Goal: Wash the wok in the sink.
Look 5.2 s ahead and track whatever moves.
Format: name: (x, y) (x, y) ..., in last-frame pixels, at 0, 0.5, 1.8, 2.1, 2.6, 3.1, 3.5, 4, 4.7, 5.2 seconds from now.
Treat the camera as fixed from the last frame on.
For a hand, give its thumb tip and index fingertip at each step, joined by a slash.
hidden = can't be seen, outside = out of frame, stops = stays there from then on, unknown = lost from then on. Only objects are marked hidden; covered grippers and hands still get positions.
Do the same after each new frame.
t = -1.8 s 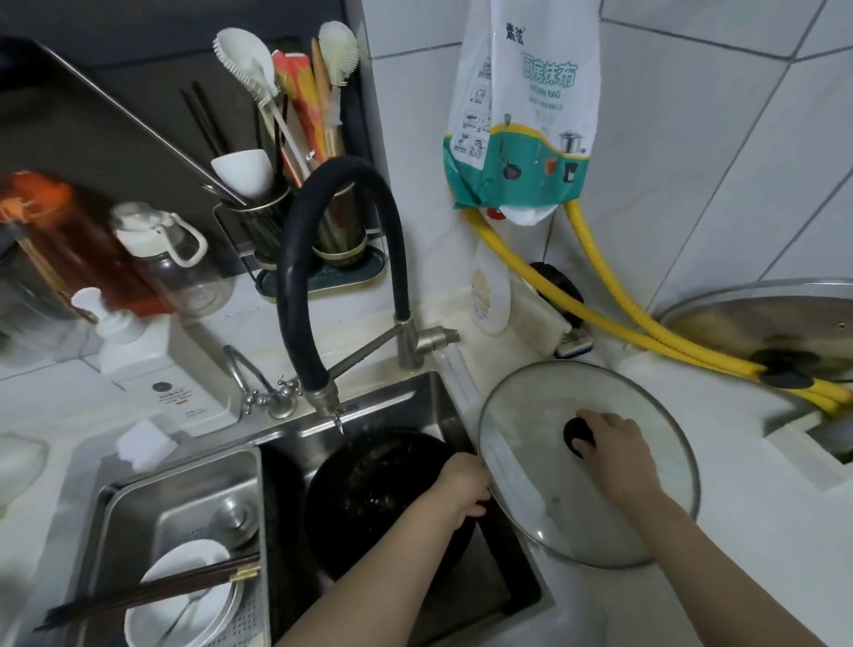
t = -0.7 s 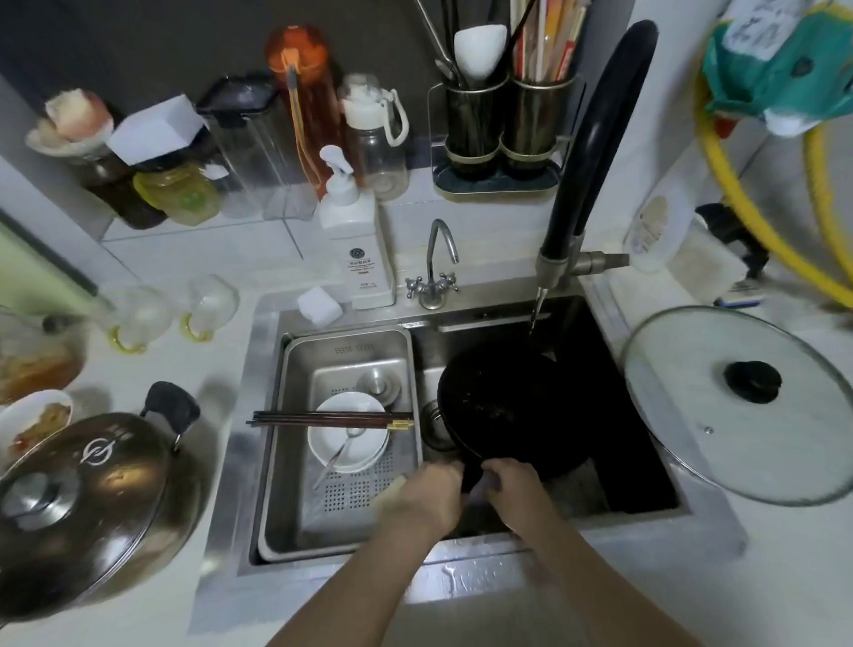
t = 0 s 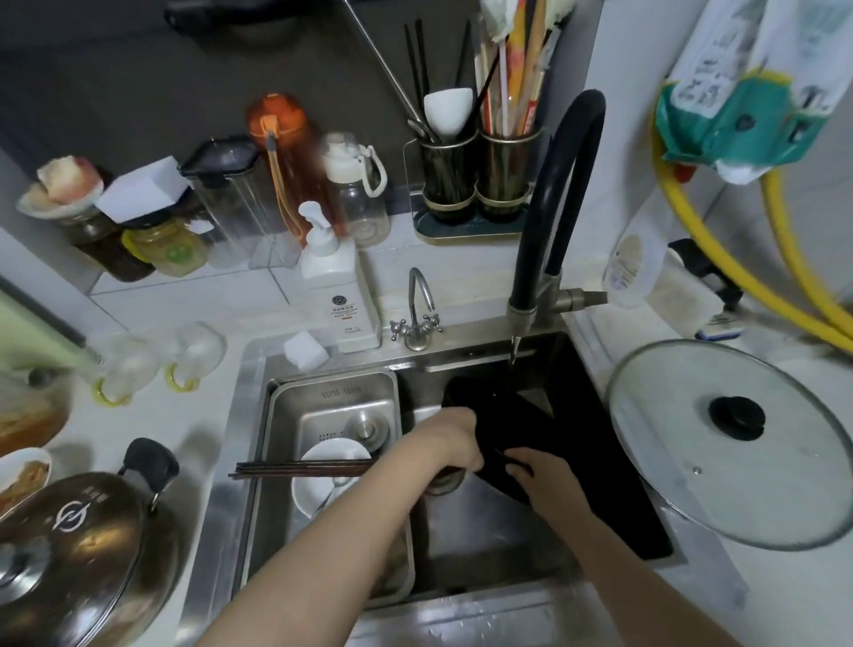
black wok: (513, 434) (504, 435) (503, 411) (498, 416) (470, 416) (457, 422) (516, 414) (505, 414) (483, 424) (497, 478)
left hand: (470, 461)/(470, 442) (469, 396)/(476, 387) (477, 494)/(464, 508) (455, 551)/(444, 553) (376, 602)/(392, 536) (362, 542)/(361, 512) (410, 495)/(401, 463) (401, 491)/(390, 470) (382, 517)/(370, 488) (392, 573)/(382, 526)
right hand: (508, 465)/(507, 448) (506, 423)/(504, 416) (489, 436)/(498, 434) (548, 438)/(549, 411) (567, 438)/(575, 398) (538, 456)/(556, 421) (601, 475)/(620, 435) (588, 466)/(605, 425) (568, 475)/(589, 432) (588, 540)/(608, 492)

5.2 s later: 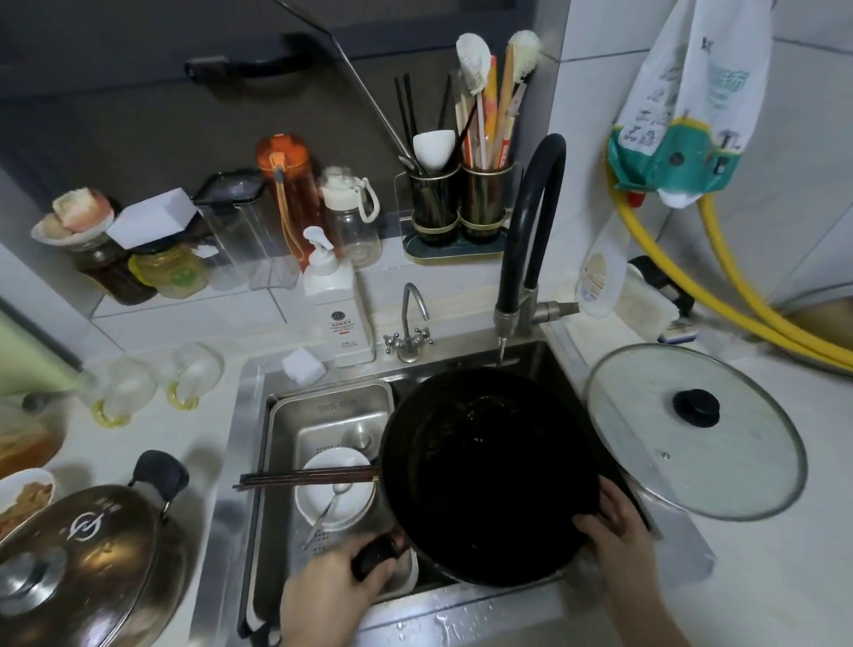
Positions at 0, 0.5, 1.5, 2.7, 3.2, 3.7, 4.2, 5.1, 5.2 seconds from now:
black wok: (489, 476) (510, 426) (484, 446) (477, 420) (485, 411) (508, 382) (492, 388) (483, 421) (484, 423)
left hand: (401, 558)/(388, 518) (427, 504)/(412, 478) (423, 482)/(422, 476) (448, 478)/(449, 444) (475, 426)/(479, 411) (508, 378)/(513, 368) (493, 382)/(488, 390) (475, 462)/(468, 459) (474, 466)/(468, 459)
right hand: (574, 521)/(589, 477) (597, 472)/(604, 431) (513, 398)/(524, 366) (507, 407)/(502, 397) (513, 392)/(506, 384) (512, 378)/(502, 371) (470, 351)/(472, 365) (515, 429)/(512, 390) (517, 435)/(506, 390)

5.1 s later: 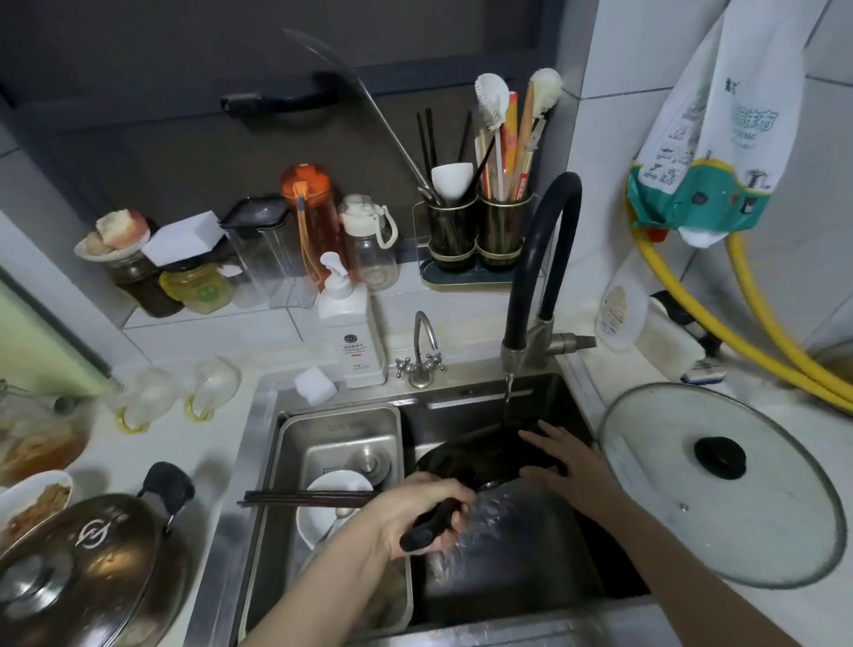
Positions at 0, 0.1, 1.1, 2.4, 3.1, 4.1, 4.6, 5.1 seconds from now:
black wok: (486, 458) (485, 462) (527, 513) (494, 458) (483, 492) (515, 411) (505, 435) (491, 481)
left hand: (474, 502)/(467, 499) (472, 507)/(466, 498) (449, 516)/(450, 484) (428, 612)/(416, 613) (398, 621)/(390, 622) (458, 531)/(451, 531) (424, 544)/(424, 537) (372, 559)/(374, 529)
right hand: (520, 467)/(520, 426) (522, 475)/(513, 426) (470, 438)/(468, 423) (587, 440)/(572, 414) (567, 486)/(555, 459) (578, 343)/(577, 340) (569, 414)/(562, 392) (550, 427)/(553, 369)

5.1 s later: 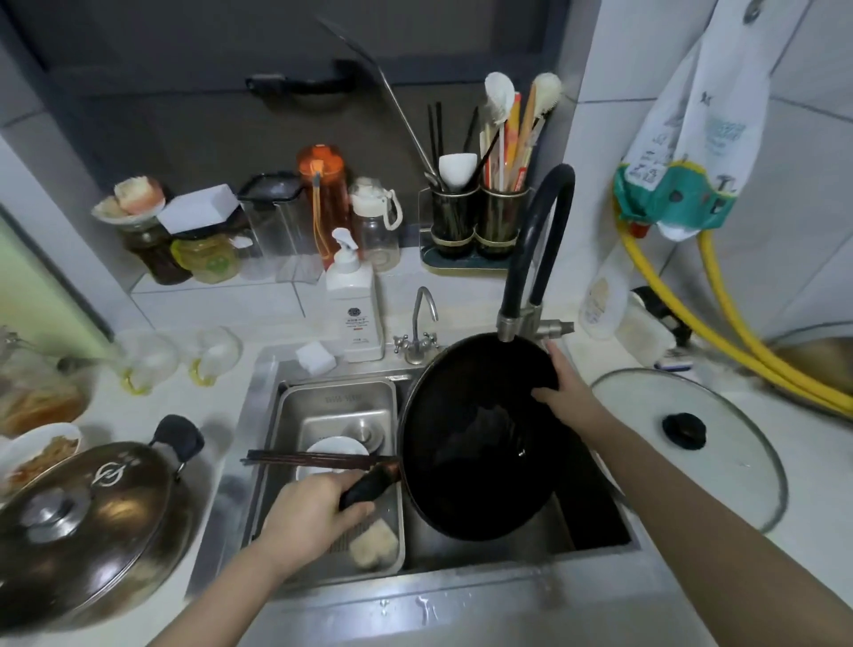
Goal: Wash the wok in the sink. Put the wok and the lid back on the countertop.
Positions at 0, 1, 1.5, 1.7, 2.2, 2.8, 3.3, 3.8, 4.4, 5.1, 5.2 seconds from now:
black wok: (482, 436) (483, 444) (481, 454) (476, 459) (468, 462) (472, 453) (592, 481) (819, 605) outside outside (848, 610)
left hand: (374, 498)/(375, 475) (336, 481)/(340, 450) (321, 482)/(334, 452) (316, 489)/(335, 456) (355, 490)/(344, 462) (387, 529)/(371, 552) (478, 558)/(471, 573) (657, 643)/outside (712, 643)/(705, 644) (720, 454)/(709, 441) (711, 441)/(704, 414)
right hand: (536, 393)/(541, 343) (568, 410)/(564, 390) (589, 418)/(564, 410) (585, 421)/(558, 415) (530, 471)/(535, 456) (488, 520)/(511, 520) (652, 582)/(718, 575) outside outside outside outside

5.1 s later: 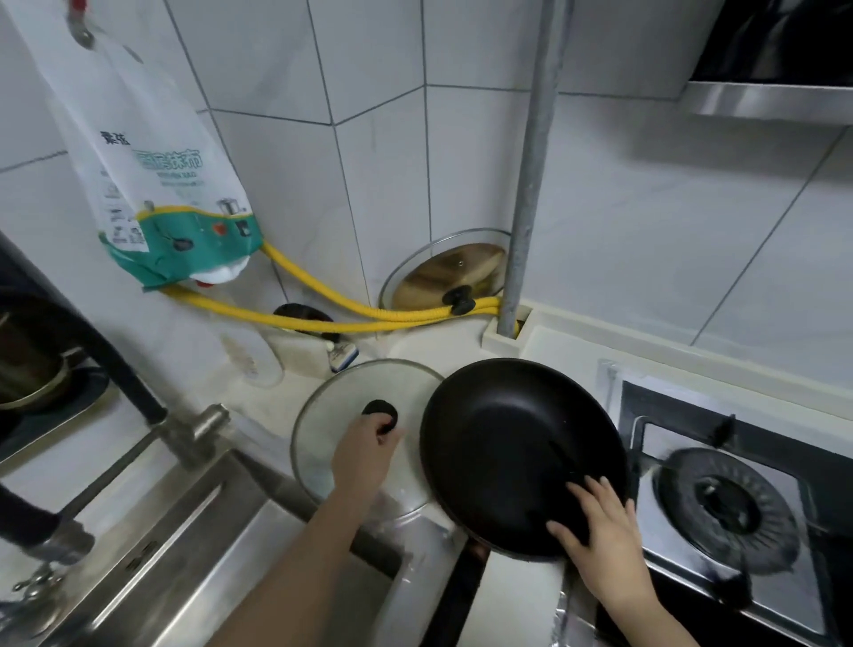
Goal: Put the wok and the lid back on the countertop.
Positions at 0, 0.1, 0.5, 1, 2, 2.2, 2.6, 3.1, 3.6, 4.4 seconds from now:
black wok: (522, 458) (520, 458) (515, 457) (510, 460) (529, 467) (526, 470) (514, 456) (489, 435) (477, 432) (489, 439)
glass lid with black knob: (376, 438) (374, 437) (374, 436) (328, 423) (424, 449) (468, 451) (509, 455) (488, 435) (477, 431) (488, 433)
left hand: (400, 425)/(390, 417) (391, 416)/(376, 395) (389, 413)/(381, 397) (360, 401)/(353, 385) (439, 400)/(426, 375) (484, 405)/(471, 376) (528, 413)/(517, 384) (505, 393)/(497, 365) (493, 394)/(486, 369) (485, 457)/(473, 413)
right hand: (548, 524)/(566, 484) (549, 528)/(566, 486) (546, 527)/(567, 478) (542, 525)/(567, 469) (581, 478)/(600, 446) (568, 476)/(601, 439) (566, 471)/(605, 427) (546, 455)/(579, 407) (573, 467)/(570, 429) (533, 479)/(538, 435)

